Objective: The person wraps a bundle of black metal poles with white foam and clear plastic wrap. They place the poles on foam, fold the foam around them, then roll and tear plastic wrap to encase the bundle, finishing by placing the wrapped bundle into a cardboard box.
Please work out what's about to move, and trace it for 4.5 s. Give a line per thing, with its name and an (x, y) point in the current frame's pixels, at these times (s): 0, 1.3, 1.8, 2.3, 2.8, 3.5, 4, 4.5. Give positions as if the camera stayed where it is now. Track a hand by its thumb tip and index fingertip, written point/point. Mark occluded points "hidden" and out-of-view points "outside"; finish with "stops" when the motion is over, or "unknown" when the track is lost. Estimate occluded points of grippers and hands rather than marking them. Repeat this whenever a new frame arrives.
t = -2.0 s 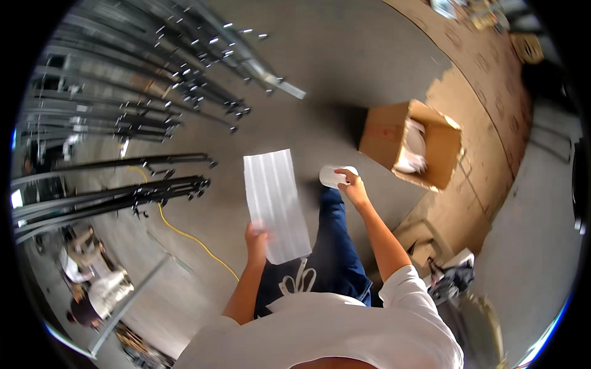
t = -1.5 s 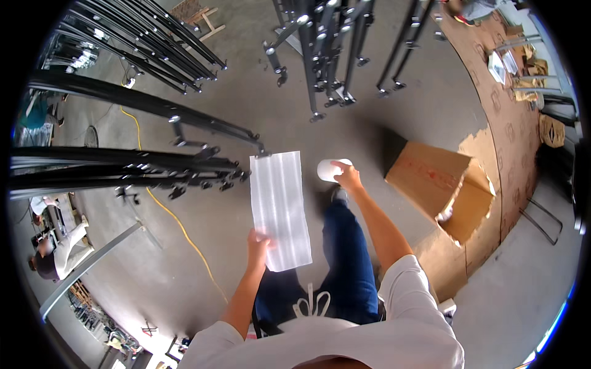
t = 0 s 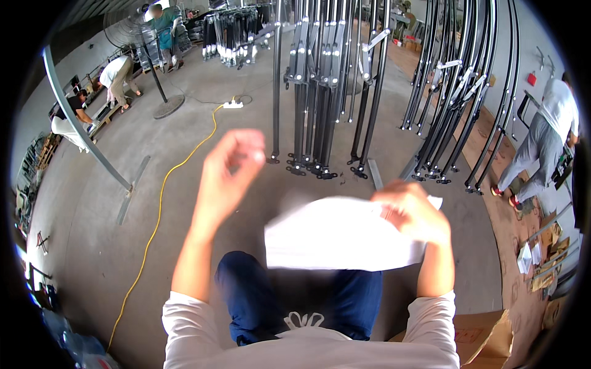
white foam sheet: (342, 235) (334, 150) (270, 112) (258, 97) (264, 102) (235, 124) (212, 110) (218, 108)
bundle of black metal poles: (309, 78) (292, 46) (268, 33) (277, 38) (288, 49) (300, 50) (288, 48) (284, 50)
left hand: (263, 157)/(260, 140) (285, 21)/(269, 28) (274, 20)/(263, 30) (254, 35)/(267, 23) (255, 35)/(280, 38) (268, 45)/(304, 43) (251, 42)/(291, 42) (230, 63)/(242, 48)
right hand: (377, 216)/(373, 210) (311, 117)/(313, 111) (293, 79)/(290, 77) (276, 80)/(282, 73) (282, 85)/(299, 79) (264, 109)/(283, 103) (249, 102)/(259, 92) (251, 103)/(263, 92)

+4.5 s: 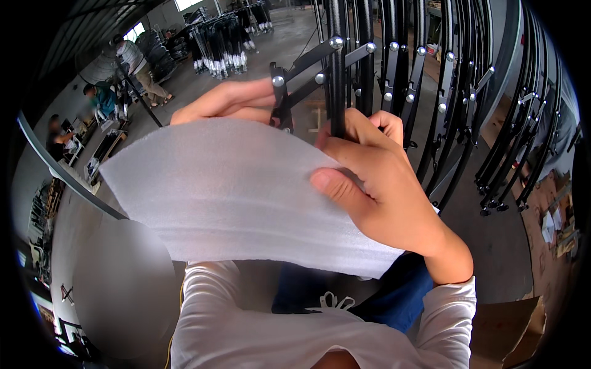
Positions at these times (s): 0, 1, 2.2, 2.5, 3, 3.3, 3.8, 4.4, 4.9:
white foam sheet: (263, 198) (195, 216) (561, 178) (560, 137) (558, 133) (551, 154) (559, 168) (511, 218) (397, 243)
bundle of black metal poles: (337, 78) (353, 41) (480, 85) (451, 77) (435, 84) (408, 91) (403, 77) (394, 94) (427, 82)
left hand: (263, 115)/(267, 80) (262, 106)/(267, 82) (467, 94)/(444, 104) (455, 94)/(433, 85) (446, 113)/(423, 126) (412, 106)/(416, 118) (412, 43)/(418, 44) (400, 68)/(406, 72) (427, 26)/(439, 26)
right hand: (319, 184)/(327, 158) (366, 121)/(342, 134) (502, 11)/(520, 51) outside/(481, 29) outside (518, 37)/(510, 75) (525, 98)/(516, 143) (487, 176)/(466, 165) (440, 209)/(449, 204)

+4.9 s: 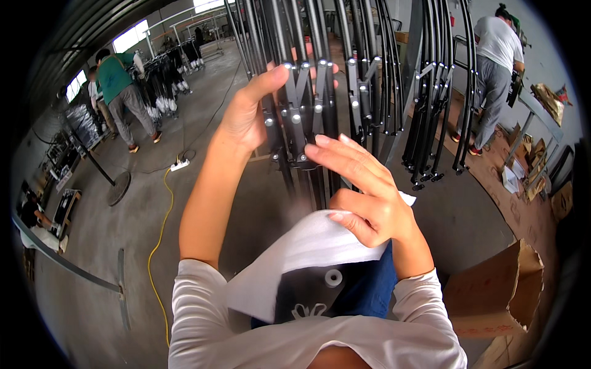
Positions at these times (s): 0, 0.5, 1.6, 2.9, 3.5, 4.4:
white foam sheet: (305, 251) (349, 213) (455, 156) (438, 110) (446, 121) (249, 278)
bundle of black metal poles: (297, 111) (323, 102) (298, 118) (280, 121) (280, 121) (249, 119)
left hand: (284, 63)/(315, 50) (265, 42)/(322, 47) (303, 78)/(340, 81) (319, 94)/(375, 90) (370, 84)/(390, 106) (240, 103)/(249, 82)
right hand: (337, 214)/(349, 207) (370, 175)/(355, 166) (395, 147)/(384, 156) (371, 34)/(351, 27) (368, 31)/(365, 39) (289, 239)/(288, 226)

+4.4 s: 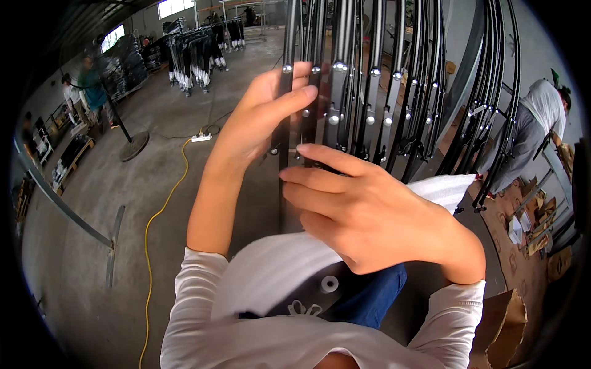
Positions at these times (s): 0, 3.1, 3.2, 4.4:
white foam sheet: (282, 263) (346, 226) (346, 227) (352, 228)
bundle of black metal poles: (319, 106) (342, 110) stops
left hand: (317, 87)/(322, 71) (357, 89)/(375, 94) (357, 90)/(373, 94) (356, 110)/(367, 101)
right hand: (332, 231)/(334, 218) (369, 201)/(372, 189) (371, 200)/(373, 188) (383, 206)/(388, 195)

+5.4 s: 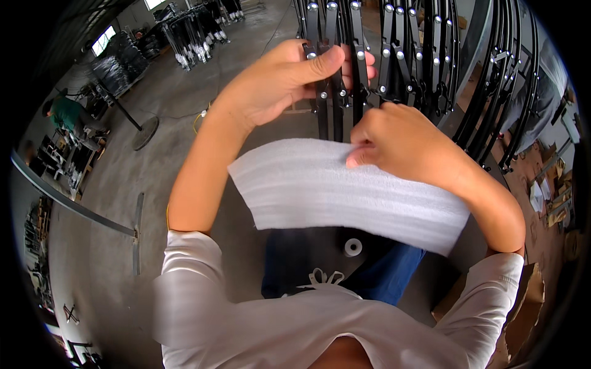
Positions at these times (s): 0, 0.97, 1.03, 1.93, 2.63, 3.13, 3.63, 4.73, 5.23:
white foam sheet: (346, 192) (342, 178) (338, 175) (352, 153) (345, 118) (352, 128) (330, 132) (330, 151) (333, 146)
bundle of black metal poles: (332, 55) (329, 49) (327, 50) (311, 52) (292, 49) (271, 52) (274, 53) (348, 42) (343, 43)
left hand: (346, 49)/(362, 61) (345, 39)/(372, 55) (341, 38)/(368, 56) (284, 97)/(306, 55) (252, 48)/(263, 45) (302, 58)/(297, 47) (306, 61)/(280, 17) (378, 23)/(388, 30) (376, 45)/(375, 38)
right hand: (356, 155)/(370, 150) (360, 136)/(374, 134) (356, 134)/(373, 129) (341, 73)/(348, 69) (324, 32)/(336, 39) outside (336, 135)/(350, 55) (363, 153)/(373, 123) (369, 138)/(375, 123)

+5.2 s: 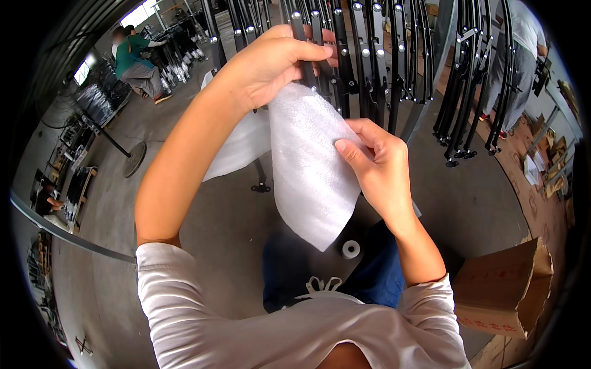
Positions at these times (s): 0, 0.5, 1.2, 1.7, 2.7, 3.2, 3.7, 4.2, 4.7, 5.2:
white foam sheet: (303, 157) (302, 150) (291, 141) (276, 153) (283, 154) (288, 165) (271, 159) (284, 149) (277, 152) (288, 156)
bundle of black metal poles: (300, 51) (297, 46) (246, 70) (246, 70) (246, 70) (301, 48) (292, 54) (288, 45) (277, 46) (279, 54)
left hand: (333, 48)/(333, 40) (335, 50)/(340, 33) (222, 42)/(258, 29) (188, 359)/outside (243, 149)/(340, 97) (308, 74)/(356, 51) (291, 74)/(324, 74) (301, 80)/(329, 77) (284, 89)/(329, 76) (297, 93)/(333, 65)
right hand: (338, 145)/(343, 128) (328, 129)/(337, 121) (339, 122)/(341, 124) (332, 140)/(341, 142) (329, 128)/(329, 120) (315, 149)/(313, 132) (305, 142)/(302, 132) (341, 118)/(340, 117) (324, 98)/(329, 101) (330, 52)/(326, 64)

